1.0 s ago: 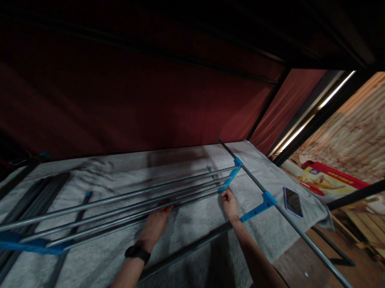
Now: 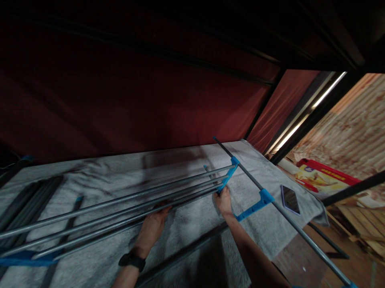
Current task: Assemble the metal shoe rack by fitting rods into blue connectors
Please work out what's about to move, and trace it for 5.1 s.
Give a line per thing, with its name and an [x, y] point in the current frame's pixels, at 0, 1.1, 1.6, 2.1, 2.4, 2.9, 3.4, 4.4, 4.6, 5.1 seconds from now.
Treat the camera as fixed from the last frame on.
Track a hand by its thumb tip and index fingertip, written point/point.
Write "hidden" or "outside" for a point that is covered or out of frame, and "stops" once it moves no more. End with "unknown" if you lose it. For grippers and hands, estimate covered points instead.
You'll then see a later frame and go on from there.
metal shoe rack frame with blue connectors: [156, 196] [163, 202] [159, 202] [158, 204] [155, 201] [155, 202] [155, 202] [152, 201] stops
right hand: [217, 194]/[219, 189] [217, 196]/[219, 193] [204, 204]/[201, 199] [219, 199]/[218, 195] [217, 195]/[218, 190] [214, 194]/[218, 191] [218, 197]/[219, 193] [214, 197]/[211, 190] stops

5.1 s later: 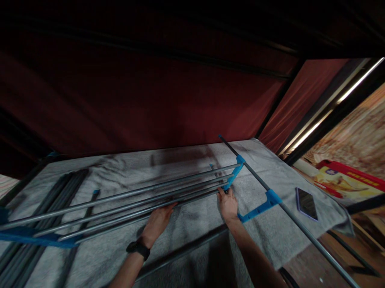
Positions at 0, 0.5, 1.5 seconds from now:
gray metal rod: [162, 208] [164, 207] [165, 215]
left hand: [171, 211]/[178, 204] [171, 211]/[178, 203] [82, 250]/[79, 241]

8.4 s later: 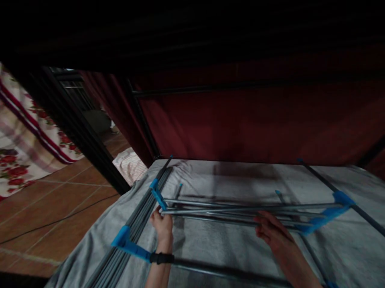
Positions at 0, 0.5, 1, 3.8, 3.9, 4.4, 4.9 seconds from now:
metal shoe rack frame with blue connectors: hidden [215, 212] [211, 212] [232, 206] stops
gray metal rod: [247, 210] [239, 196] [237, 196] [214, 192] [214, 191] [218, 192] [215, 197]
right hand: [265, 223]/[260, 213] [262, 197]/[259, 197] [258, 198]/[257, 199] unknown

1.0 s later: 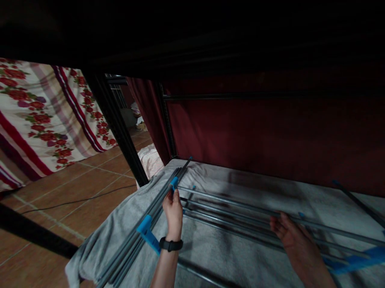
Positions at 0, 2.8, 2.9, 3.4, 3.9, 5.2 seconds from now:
metal shoe rack frame with blue connectors: [226, 219] [249, 218] stops
gray metal rod: [256, 209] [231, 199] [231, 199] [235, 200] [231, 205] [232, 202]
left hand: [177, 189]/[177, 185] [218, 203]/[232, 195] [218, 202]/[232, 195] [225, 204]/[239, 198] [221, 206]/[234, 199] [222, 204]/[234, 200]

